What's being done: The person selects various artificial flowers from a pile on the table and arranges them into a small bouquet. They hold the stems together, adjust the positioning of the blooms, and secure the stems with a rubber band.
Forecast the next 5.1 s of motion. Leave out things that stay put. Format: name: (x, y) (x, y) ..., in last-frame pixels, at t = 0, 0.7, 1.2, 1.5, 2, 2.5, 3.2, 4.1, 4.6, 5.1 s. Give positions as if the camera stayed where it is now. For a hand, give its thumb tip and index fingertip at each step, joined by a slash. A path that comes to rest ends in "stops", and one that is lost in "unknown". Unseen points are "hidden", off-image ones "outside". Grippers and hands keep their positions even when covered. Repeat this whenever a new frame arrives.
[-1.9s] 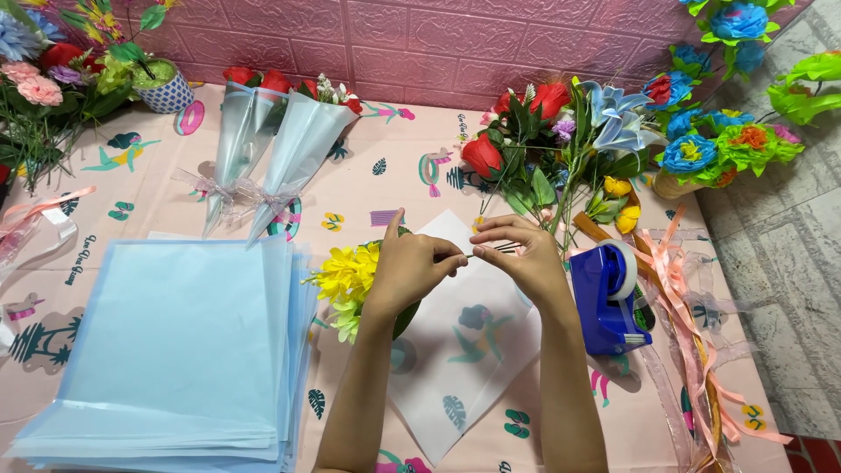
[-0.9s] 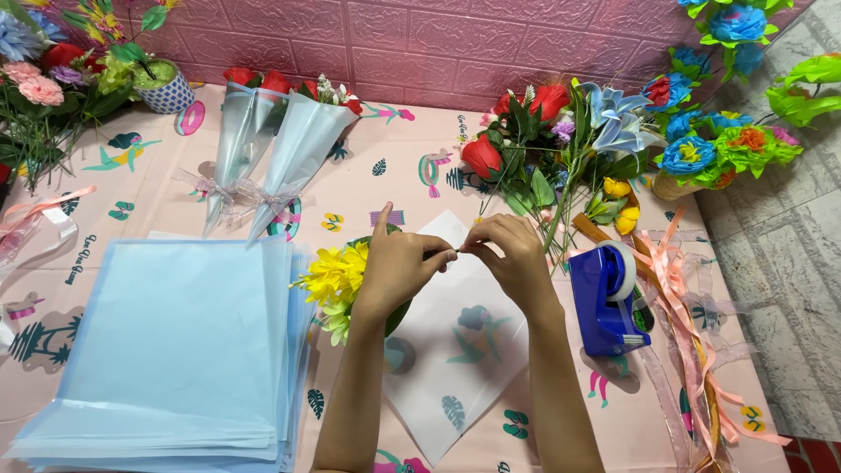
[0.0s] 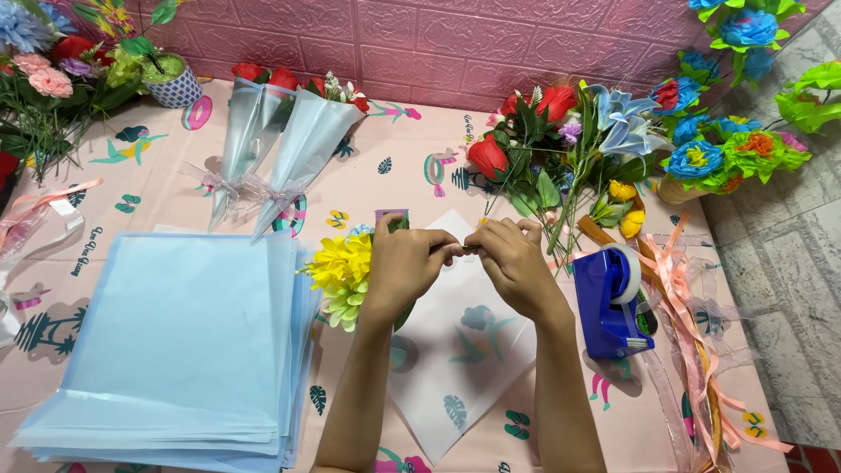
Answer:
small bouquet of yellow, green and blue artificial flowers: (355, 271) (356, 273) (354, 268) (352, 262) (359, 251) (362, 252) (345, 254) (344, 248) (346, 257) (339, 255)
left hand: (458, 249)/(459, 250) (459, 252)/(461, 252) (459, 252)/(461, 253) (456, 248)/(458, 245) (462, 245)/(460, 244) (463, 247)/(460, 246) (451, 236)/(447, 239) (449, 240)/(445, 240) (452, 250)/(455, 251) (448, 246)/(446, 244)
right hand: (474, 247)/(471, 256) (470, 243)/(469, 249) (468, 248)/(468, 248) (466, 244)/(464, 243) (473, 244)/(466, 246) (496, 220)/(505, 216) (480, 235)/(459, 235) (463, 256)/(454, 249) (455, 251)/(467, 259) (457, 245)/(453, 250)

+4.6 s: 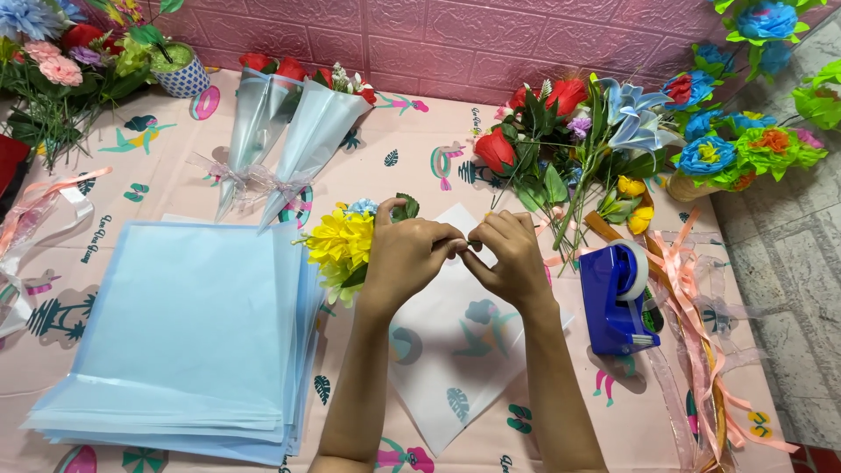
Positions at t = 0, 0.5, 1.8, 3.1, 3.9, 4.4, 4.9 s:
small bouquet of yellow, green and blue artificial flowers: (353, 247) (346, 244) (370, 244) (454, 255) (456, 263) (544, 241) (462, 270)
left hand: (459, 241)/(462, 242) (456, 237)/(454, 235) (471, 259)/(477, 233) (456, 322)/(468, 318) (437, 343)/(447, 326) (435, 356)/(450, 325) (434, 356)/(444, 325)
right hand: (462, 242)/(474, 250) (464, 236)/(461, 241) (482, 254)/(474, 254) (454, 338)/(460, 366) (458, 345)/(456, 319) (510, 329)/(525, 304) (452, 350)/(452, 319)

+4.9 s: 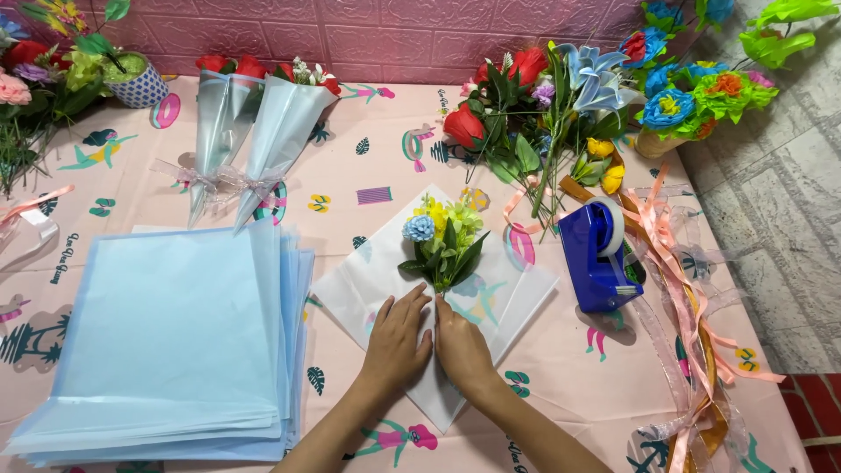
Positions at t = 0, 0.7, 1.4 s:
small bouquet of yellow, green and blue artificial flowers: (444, 247) (420, 245) (424, 246)
left hand: (425, 332)/(431, 300) (445, 334)/(441, 297) (447, 335)/(437, 296)
right hand: (444, 327)/(440, 297) (410, 234)/(419, 209) (441, 238)/(445, 217)

